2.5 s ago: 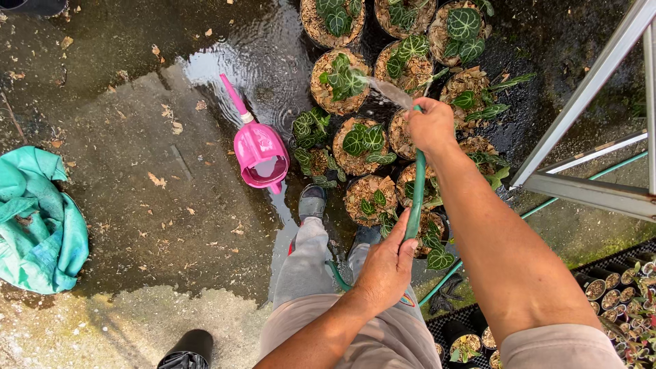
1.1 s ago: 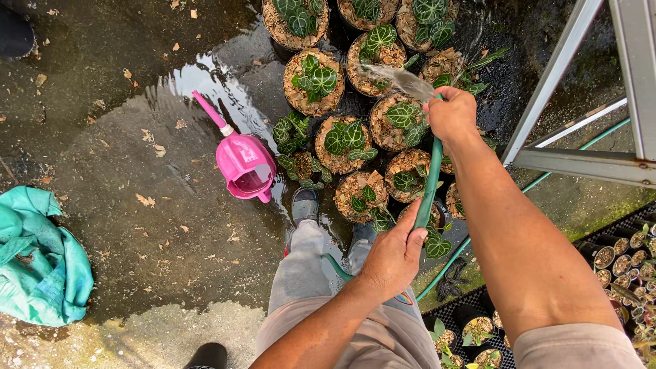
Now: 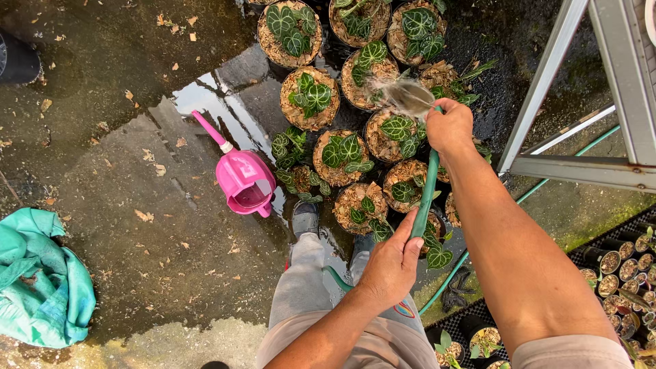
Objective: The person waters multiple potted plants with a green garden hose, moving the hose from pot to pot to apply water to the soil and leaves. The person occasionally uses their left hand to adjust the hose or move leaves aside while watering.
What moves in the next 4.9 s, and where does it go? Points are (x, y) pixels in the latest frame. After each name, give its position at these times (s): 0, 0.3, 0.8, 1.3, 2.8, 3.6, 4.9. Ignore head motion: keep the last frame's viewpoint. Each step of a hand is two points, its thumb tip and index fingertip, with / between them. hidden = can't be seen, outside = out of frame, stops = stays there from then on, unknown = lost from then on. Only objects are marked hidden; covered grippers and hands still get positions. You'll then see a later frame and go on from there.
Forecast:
green garden hose: (428, 190) (430, 189) (437, 186) (438, 191) (434, 200) (447, 199) (434, 183)
left hand: (419, 242)/(414, 206) (420, 240)/(414, 205) (425, 238)/(418, 203) (428, 243)/(422, 207) (429, 257)/(423, 214) (442, 266)/(434, 219) (423, 240)/(415, 197)
right hand: (431, 110)/(426, 110) (434, 111)/(429, 112) (446, 107)/(445, 105) (445, 114)/(442, 112) (440, 128)/(437, 125) (451, 122)/(448, 118) (443, 106)/(439, 105)

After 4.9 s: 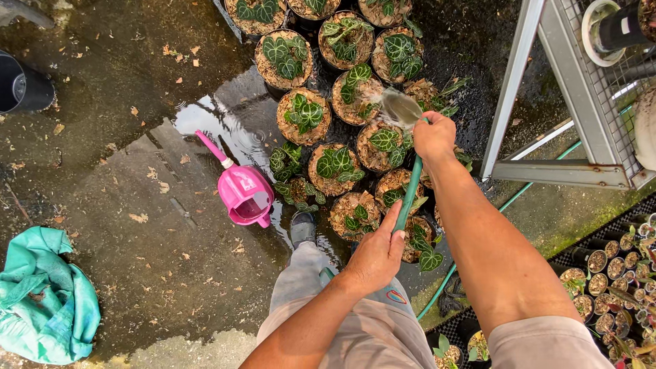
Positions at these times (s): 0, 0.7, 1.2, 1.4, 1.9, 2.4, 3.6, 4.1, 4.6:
green garden hose: (413, 186) (410, 180) (410, 180) (409, 180) (406, 184) (405, 185) (443, 174) stops
left hand: (403, 233)/(396, 197) (399, 226)/(394, 192) (399, 225)/(394, 192) (398, 226)/(392, 191) (395, 231)/(389, 196) (394, 232)/(388, 198) (430, 220)/(425, 182) stops
right hand: (419, 118)/(416, 118) (417, 114)/(414, 113) (417, 117)/(416, 113) (416, 117)/(414, 113) (412, 121)/(410, 116) (409, 122)/(404, 121) (450, 101)/(446, 98) (445, 101)/(442, 99) (445, 99)/(440, 97)

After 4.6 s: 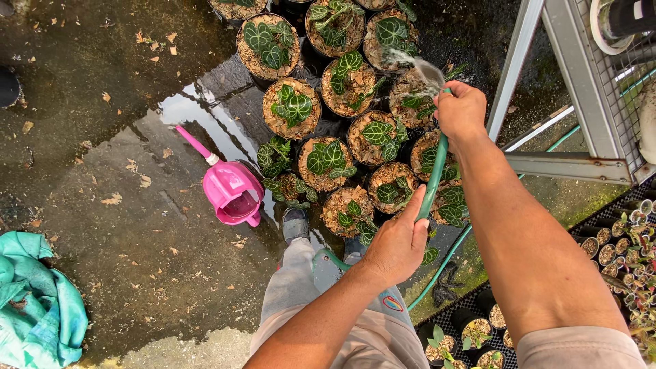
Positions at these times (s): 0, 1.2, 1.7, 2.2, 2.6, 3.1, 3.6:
left hand: (425, 223)/(418, 184) (416, 223)/(409, 184) (419, 224)/(413, 185) (423, 223)/(415, 185) (425, 221)/(417, 182) (421, 213)/(413, 179) (423, 210)/(418, 171)
right hand: (443, 91)/(437, 89) (438, 92)/(437, 87) (437, 91)/(435, 87) (441, 89)/(438, 83) (442, 84)/(440, 77) (439, 84)/(438, 79) (442, 85)/(449, 74)

